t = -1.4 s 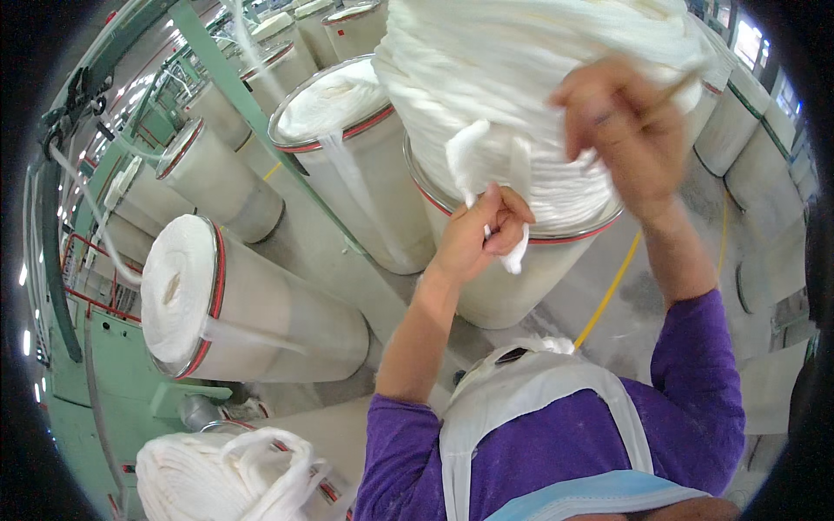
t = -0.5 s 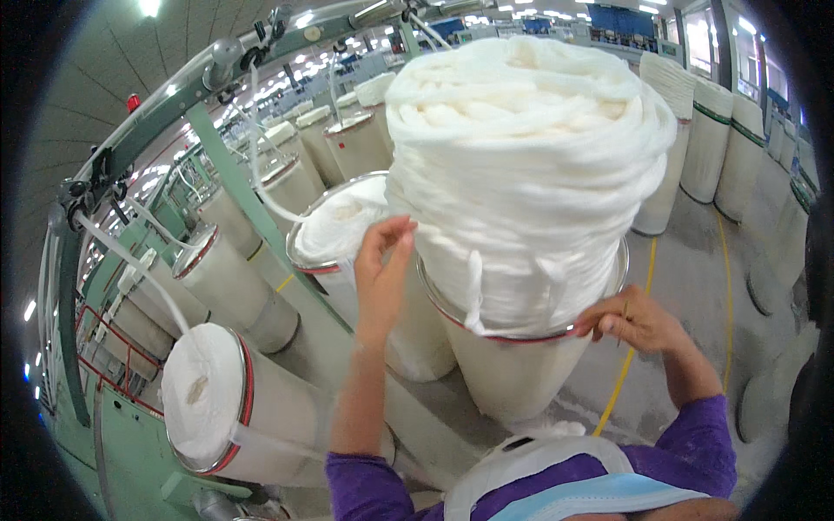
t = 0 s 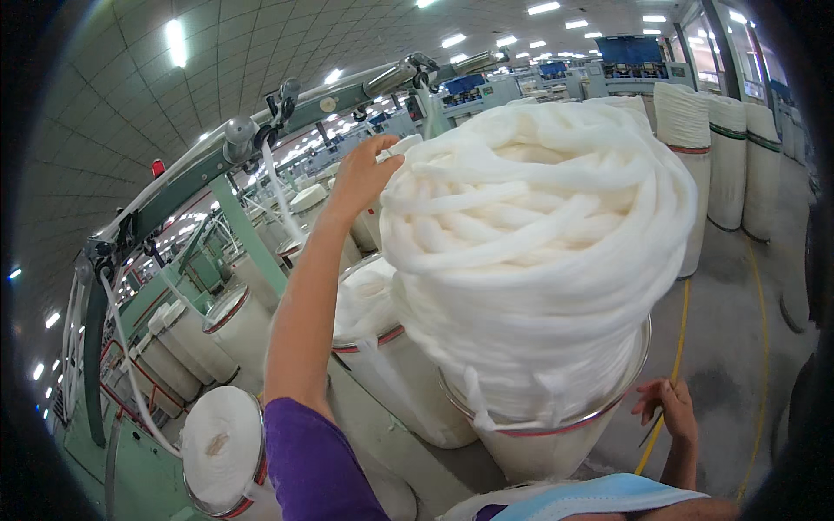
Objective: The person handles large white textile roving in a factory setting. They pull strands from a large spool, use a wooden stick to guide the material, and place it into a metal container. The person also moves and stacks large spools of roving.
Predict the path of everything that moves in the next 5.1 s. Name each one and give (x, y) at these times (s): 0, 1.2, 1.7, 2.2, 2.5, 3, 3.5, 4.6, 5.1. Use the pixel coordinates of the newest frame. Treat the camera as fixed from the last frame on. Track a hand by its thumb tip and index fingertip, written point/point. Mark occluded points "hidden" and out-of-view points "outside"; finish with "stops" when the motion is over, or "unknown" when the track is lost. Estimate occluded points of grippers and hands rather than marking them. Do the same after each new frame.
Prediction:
thin wooden stick: (655, 422) (370, 395) (405, 396) (413, 410) (433, 416) hidden hidden (439, 419) (423, 427)
long white roving strand: (401, 148) (433, 352) (439, 376) (462, 388) (442, 356) (430, 352) (476, 408) (473, 395) (460, 401)
white roving tail: (373, 358) (373, 358) (373, 358) (397, 362) (370, 343) (356, 342) (383, 369) (383, 371) (372, 364)
left hand: (401, 160)/(392, 143) (366, 383)/(376, 379) (381, 374)/(381, 364) (425, 408)/(440, 405) (405, 362)/(416, 370) (385, 355)/(391, 364) (392, 404)/(409, 399) (401, 421)/(417, 424) (405, 406)/(416, 401)
right hand: (663, 381)/(639, 392) (352, 403)/(366, 394) (394, 397)/(401, 389) (409, 406)/(410, 391) (410, 414)/(429, 405) (443, 445)/(449, 444) (478, 506)/(487, 507) (421, 408)/(430, 414) (404, 412)/(425, 402)

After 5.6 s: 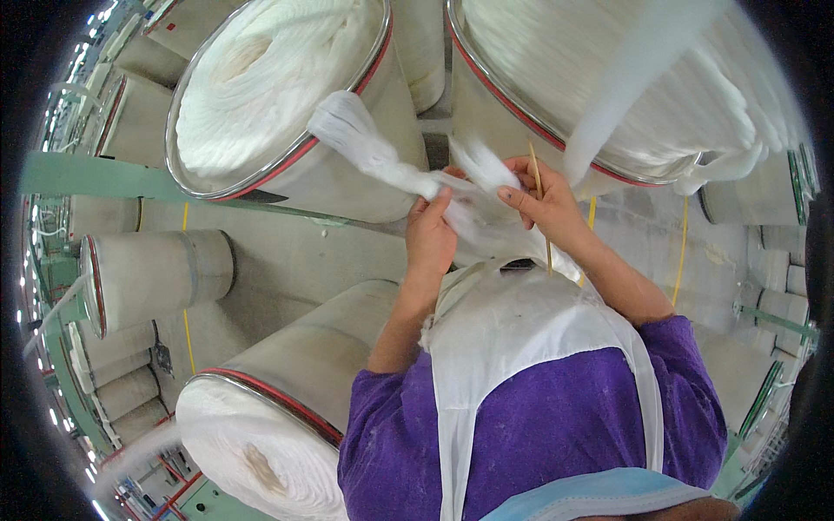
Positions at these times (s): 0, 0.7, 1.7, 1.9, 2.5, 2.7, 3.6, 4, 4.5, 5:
thin wooden stick: (541, 208) (515, 156) (458, 125) (452, 121) (441, 122) (438, 103) (382, 99) (409, 218) (454, 408) (395, 465)
long white roving strand: (584, 146) (586, 106) (626, 65) (627, 72) (619, 81) (588, 190) (667, 74) (521, 229) (569, 331) hidden
white roving tail: (371, 154) (379, 132) (390, 131) (394, 132) (392, 132) (399, 122) (390, 123) (397, 160) (382, 201) (382, 201)
left hand: (450, 190)/(451, 171) (489, 185)/(478, 150) (523, 211)/(527, 193) (521, 202)/(524, 177) (506, 182)/(516, 161) (491, 169)/(504, 161) (439, 143)/(465, 151) (462, 191)/(492, 205) (398, 353)/(396, 338) (393, 459)/(390, 456)
right hand: (499, 195)/(500, 173) (487, 121)/(455, 173) (464, 167)/(447, 145) (457, 160)/(454, 137) (444, 149)/(439, 140) (446, 130)/(439, 120) (366, 103)/(390, 99) outside (445, 409)/(433, 408) (407, 469)/(400, 465)

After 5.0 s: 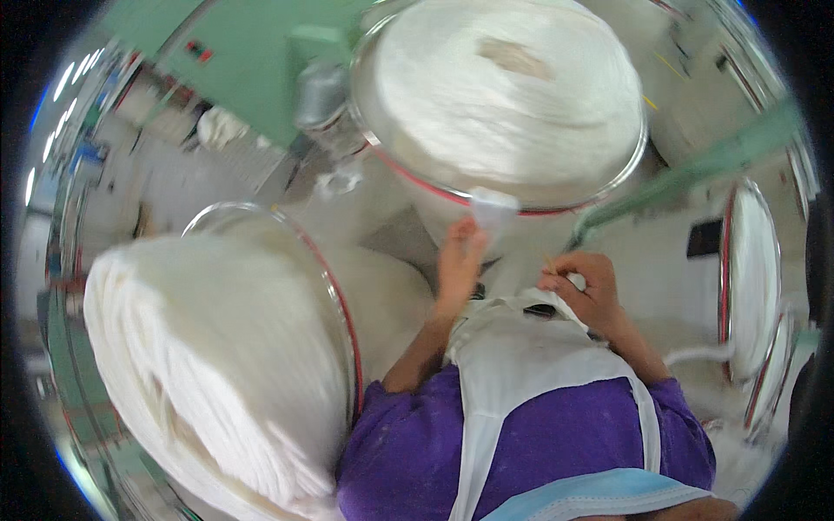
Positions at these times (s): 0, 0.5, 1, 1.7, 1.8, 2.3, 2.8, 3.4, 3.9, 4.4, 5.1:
thin wooden stick: (560, 274) (552, 243) (505, 293) (382, 484) (379, 483) (220, 154) (415, 390) (449, 246) (408, 190) (425, 226) (472, 277)
long white roving strand: hidden (286, 520) (286, 520) outside outside outside outside (322, 454) (296, 347) (324, 363) (322, 396)
white roving tail: (493, 215) (481, 230) (481, 223) (481, 223) (481, 223) (481, 223) (481, 223) (481, 223) (481, 223) (481, 223) (484, 210)
left hand: (481, 231)/(473, 223) (487, 274)/(478, 269) outside (359, 501)/(347, 489) (360, 514)/(347, 501) (355, 495)/(338, 474) outside (460, 365)/(371, 299) (479, 289)/(477, 266) (462, 304)/(416, 290) (407, 362)/(417, 346)
right hand: (546, 281)/(549, 274) (539, 238)/(533, 236) (496, 296)/(491, 292) (401, 505)/(366, 490) (398, 508)/(381, 487) (205, 218)/(204, 184) (429, 436)/(380, 421) (435, 313)/(412, 311) (374, 249)/(386, 241) (402, 285)/(418, 273) (470, 283)/(461, 276)

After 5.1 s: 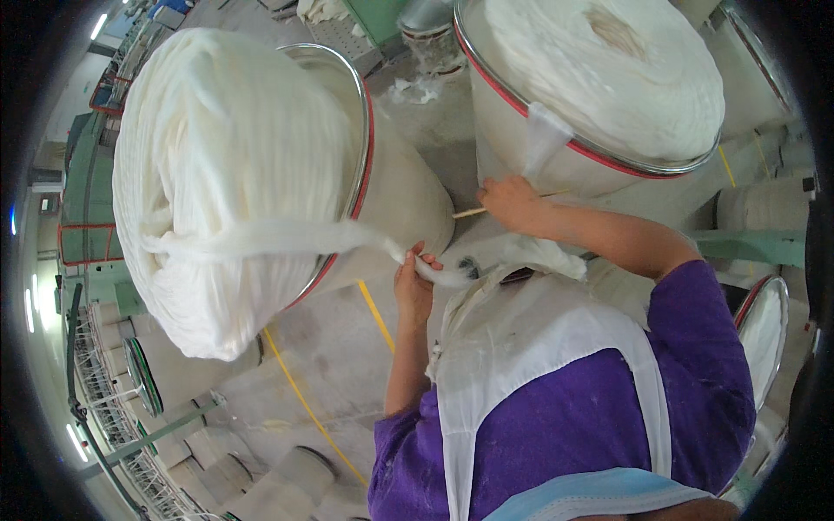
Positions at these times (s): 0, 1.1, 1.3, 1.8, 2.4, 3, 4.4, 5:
thin wooden stick: (502, 204) (545, 200) (540, 199) (536, 200) (539, 190) (521, 202) (480, 139) (462, 120)
long white roving strand: (313, 237) (321, 216) (320, 218) (312, 219) (313, 216) (313, 220) (298, 211) (289, 212)
white roving tail: (540, 150) (537, 148) (539, 147) (540, 148) (542, 143) (538, 148) (506, 216) (508, 230)
left hand: (406, 252)/(422, 244) (452, 198)/(455, 184) (447, 195)/(452, 177) (470, 226)/(469, 205) (470, 208)/(479, 192) (440, 185)/(456, 163) (515, 193)/(516, 180) (525, 203)/(534, 184)
right hand: (497, 209)/(492, 199) (508, 212)/(503, 205) (507, 213)/(501, 200) (495, 223)/(494, 198) (499, 224)/(493, 190) (491, 216)/(497, 229) (477, 162)/(436, 130) (482, 180)/(466, 154)

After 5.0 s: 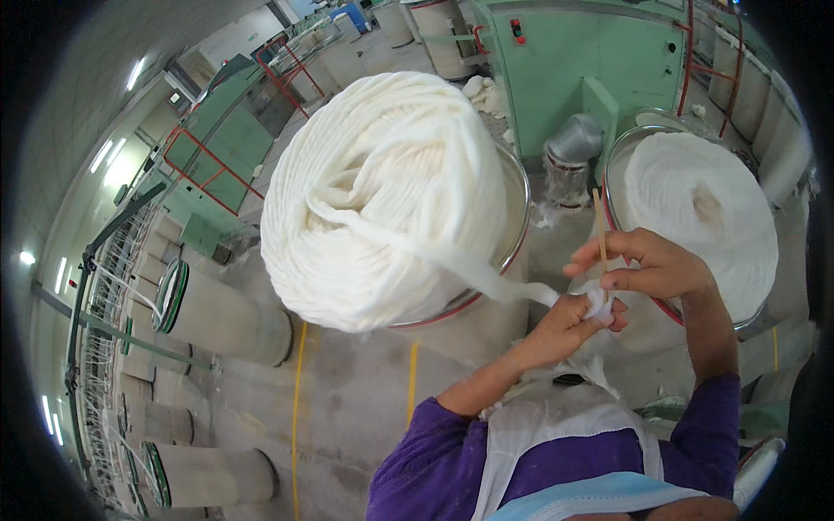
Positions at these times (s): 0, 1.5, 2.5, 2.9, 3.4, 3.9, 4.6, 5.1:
thin wooden stick: (602, 250) (562, 254) (573, 248) (592, 286) (605, 320) hidden hidden (679, 326)
long white roving strand: (450, 258) (445, 263) (462, 254) (459, 280) (452, 285) (487, 286) (480, 271) (479, 228)
white roving tail: (589, 339) (581, 321) (572, 328) (606, 325) (628, 290) (627, 297) (637, 320) (611, 300)
left hand: (609, 321)/(619, 311) (575, 305)/(579, 295) (580, 294)/(591, 311) (561, 280)/(593, 293) (569, 300)/(585, 307) (585, 356)/(582, 349) (538, 354)/(545, 351) (470, 361)/(479, 356)
right hand: (601, 287)/(595, 271) (568, 287)/(558, 274) (568, 221)/(576, 221) (628, 285)/(628, 279) (588, 330)/(592, 320) (603, 338)/(607, 346) (672, 304)/(664, 313) (665, 304)/(643, 280)

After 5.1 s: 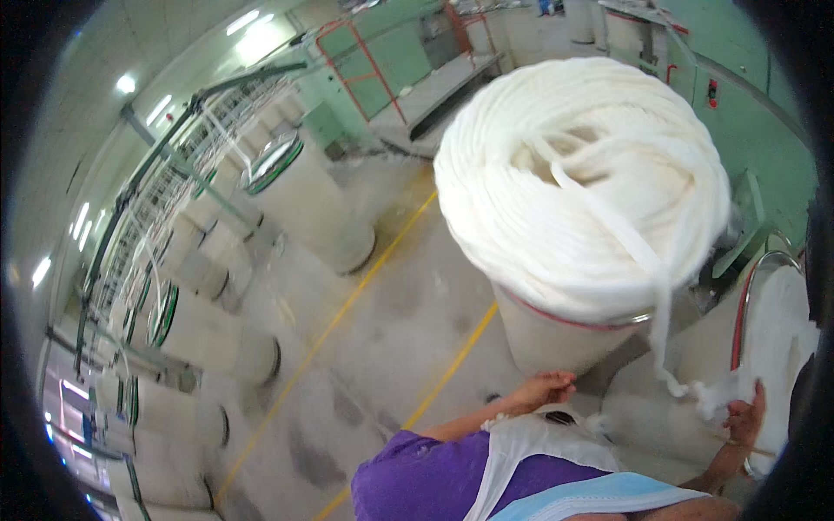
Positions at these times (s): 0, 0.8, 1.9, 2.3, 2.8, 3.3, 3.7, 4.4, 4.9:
thin wooden stick: (745, 447) hidden (407, 155) (474, 132) hidden hidden hidden hidden hidden
white roving tail: (714, 395) hidden hidden hidden hidden (700, 274) (700, 274) hidden hidden
left hand: (564, 379)/(571, 379) (390, 256)/(404, 263) (410, 148)/(414, 155) (480, 130)/(481, 138) (564, 147)/(567, 153) (648, 204)/(649, 212) (707, 255)/(699, 253) (767, 301)/(760, 297) (781, 344)/(775, 341)
right hand: (750, 423)/(745, 392) (395, 275)/(400, 282) (444, 211)/(446, 213) (481, 204)/(483, 205) (546, 210)/(550, 217) (630, 240)/(630, 247) (675, 273)/(677, 282) (767, 305)/(765, 309) unknown

